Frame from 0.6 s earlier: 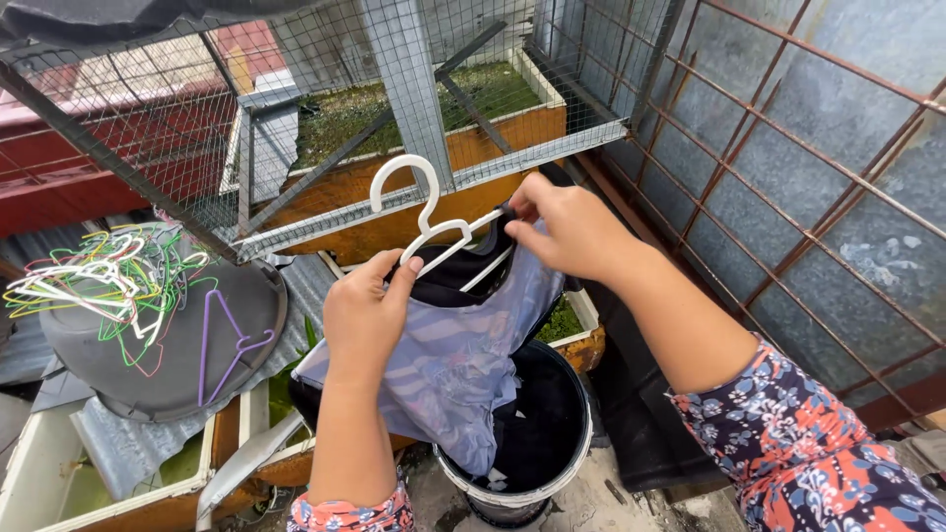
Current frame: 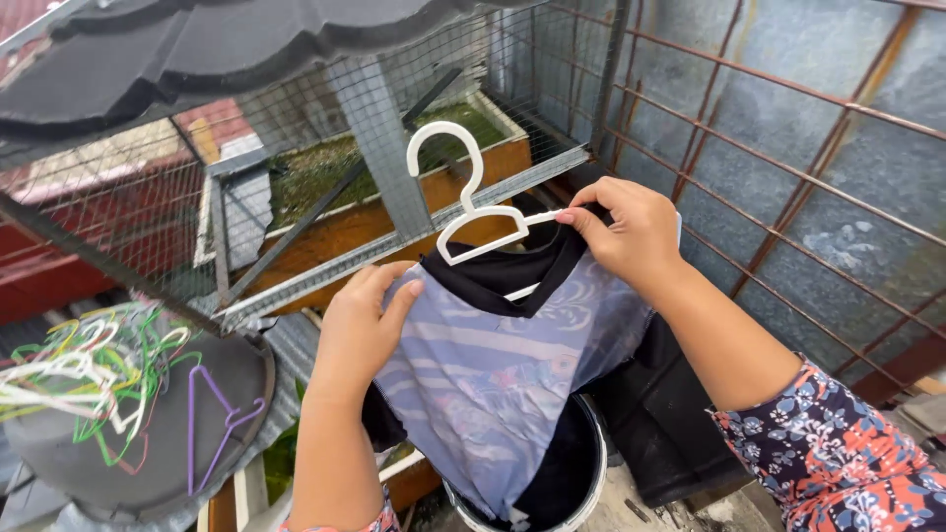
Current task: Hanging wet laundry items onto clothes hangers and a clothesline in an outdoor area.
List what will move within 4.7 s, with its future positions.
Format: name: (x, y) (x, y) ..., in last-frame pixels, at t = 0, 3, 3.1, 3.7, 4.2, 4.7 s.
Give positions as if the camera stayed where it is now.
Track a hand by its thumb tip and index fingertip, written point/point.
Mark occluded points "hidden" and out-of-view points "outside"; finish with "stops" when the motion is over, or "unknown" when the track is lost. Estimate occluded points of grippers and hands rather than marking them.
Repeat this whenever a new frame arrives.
lavender T-shirt with black trim: (495, 369) outside outside outside outside outside
white plastic hanger: (480, 225) hidden outside outside hidden hidden
left hand: (416, 277)/(407, 263) (842, 91)/(817, 87) (831, 98)/(817, 100) (753, 212)/(742, 213) (718, 217)/(703, 205) (611, 266)/(605, 249)

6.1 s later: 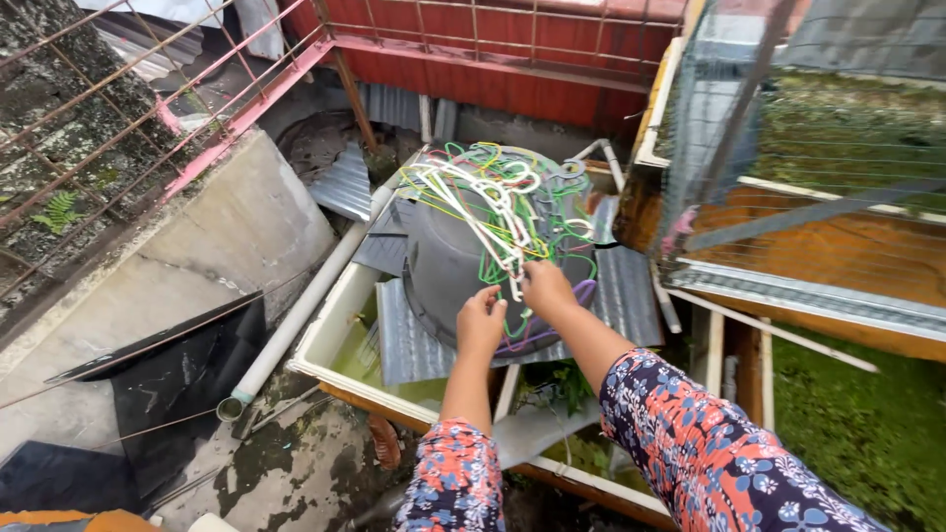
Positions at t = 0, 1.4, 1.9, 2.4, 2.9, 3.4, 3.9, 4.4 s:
red wire hanger: hidden (499, 249) (498, 245) (499, 221) (491, 208) (486, 277) (572, 369) outside
left hand: (504, 303)/(496, 288) (476, 258)/(492, 273) (476, 266)/(495, 280) (477, 253)/(494, 266) (455, 250)/(471, 261) (498, 379)/(514, 371) (661, 492)/(668, 492) outside
right hand: (522, 281)/(523, 269) (506, 266)/(508, 272) (561, 210)/(563, 218) (565, 196)/(569, 201) (584, 198)/(586, 201) (541, 242)/(518, 246) (674, 371)/(665, 375) outside

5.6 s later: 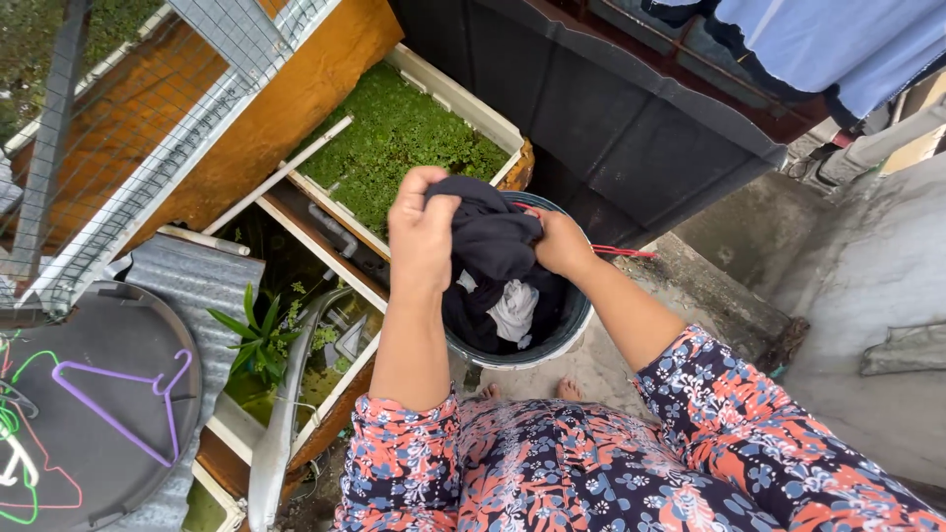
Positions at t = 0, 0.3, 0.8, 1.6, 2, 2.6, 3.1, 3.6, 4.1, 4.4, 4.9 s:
red wire hanger: (599, 248) (542, 189) (549, 140) (579, 193) (555, 173) (623, 188) (572, 188) (599, 233) (578, 249) (578, 228) (529, 103)
black trousers: (488, 236) (496, 226) (487, 215) (511, 233) (525, 250) (509, 256) (507, 269) (489, 278) (504, 290) (508, 287) (483, 258)
left hand: (454, 197)/(449, 184) (470, 240)/(445, 214) (526, 240)/(511, 226) (463, 182)/(488, 193) (517, 296)/(481, 249) (455, 209)/(460, 205) (495, 271)/(462, 236) (419, 212)/(402, 218) (501, 217)/(485, 214) (533, 219)/(515, 203) (451, 137)/(440, 136)
right hand: (528, 243)/(514, 220) (514, 211)/(523, 198) (515, 168)/(521, 151) (549, 220)/(555, 213) (543, 195)/(543, 193) (557, 202)/(575, 181) (553, 208)/(555, 208) (587, 218)/(578, 236) (554, 231)/(550, 242) (560, 193)/(554, 204) (506, 284)/(498, 228)

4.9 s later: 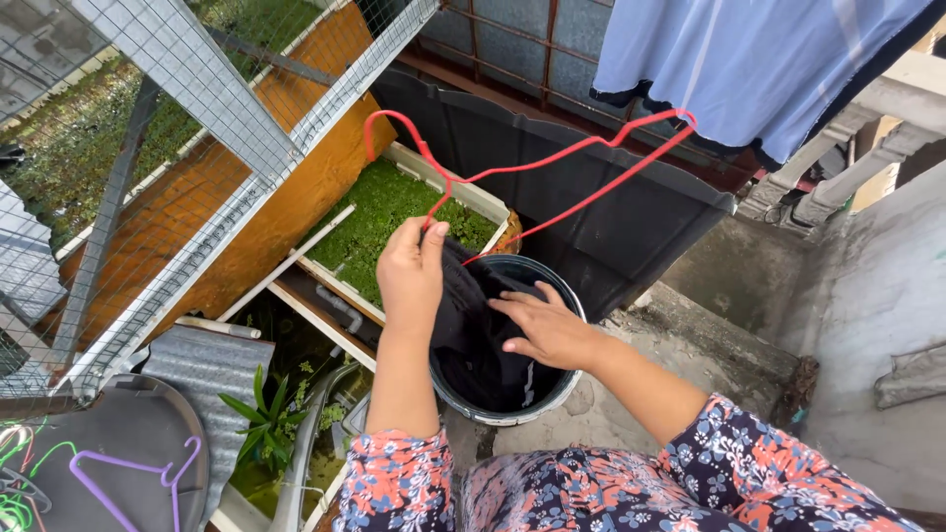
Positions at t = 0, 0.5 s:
red wire hanger: (503, 192) (484, 172)
left hand: (441, 225)/(432, 226) (395, 217)/(395, 218)
right hand: (507, 348)/(493, 298) (547, 289)/(552, 272)

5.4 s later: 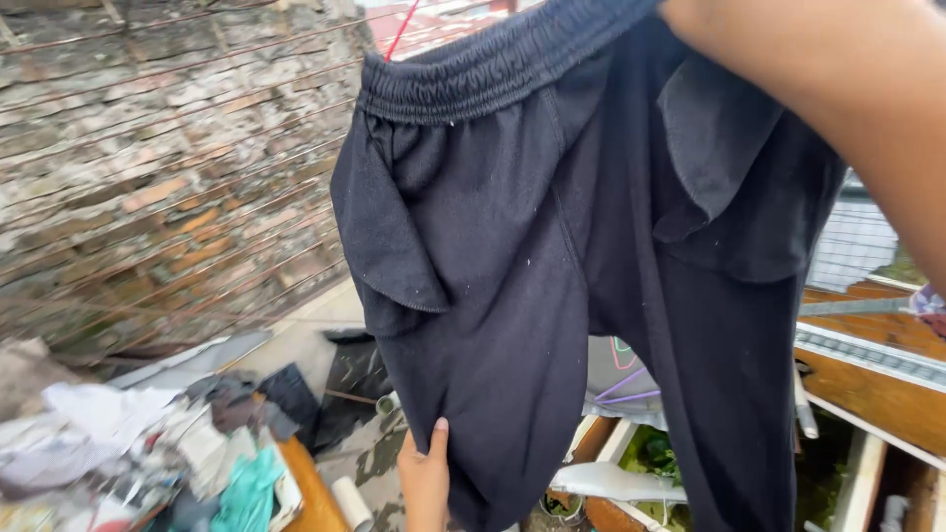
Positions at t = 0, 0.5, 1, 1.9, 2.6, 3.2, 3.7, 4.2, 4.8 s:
red wire hanger: hidden hidden (454, 34) hidden (360, 131) (263, 103) hidden hidden hidden
black trousers: (576, 236) (627, 209) (540, 256) (417, 277) (418, 295) (356, 257) (374, 231) (391, 206) (391, 206)
left hand: (443, 425)/(439, 419) (609, 409)/(562, 338) (621, 377)/(570, 293) (459, 350)/(454, 327) (355, 170)/(326, 175) (236, 142)/(220, 155) unknown

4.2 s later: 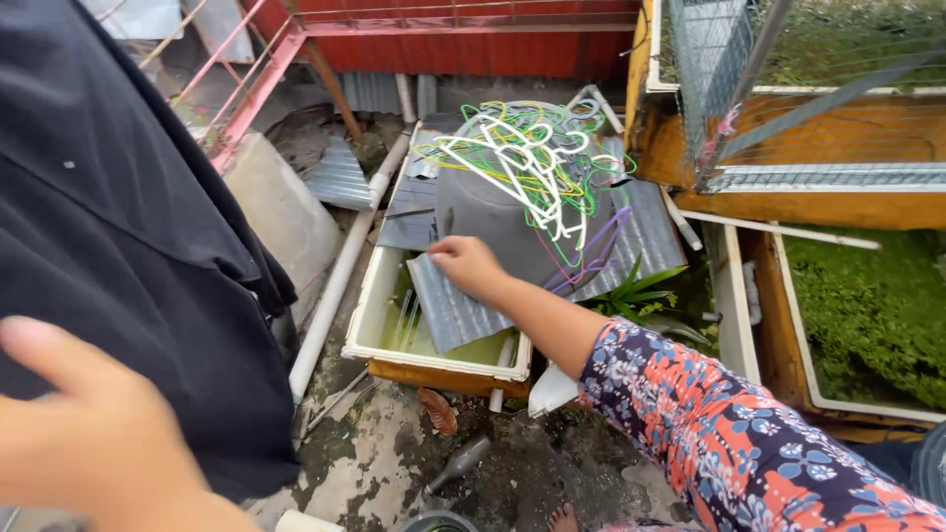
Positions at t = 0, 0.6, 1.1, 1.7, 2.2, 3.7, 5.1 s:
white plastic hanger: (500, 170) (500, 170) (506, 163) (535, 168) (522, 179) outside outside
right hand: (435, 258)/(429, 252) (551, 214)/(560, 211) (560, 187)/(568, 187) (574, 187)/(576, 187) (575, 220)/(574, 220) outside outside

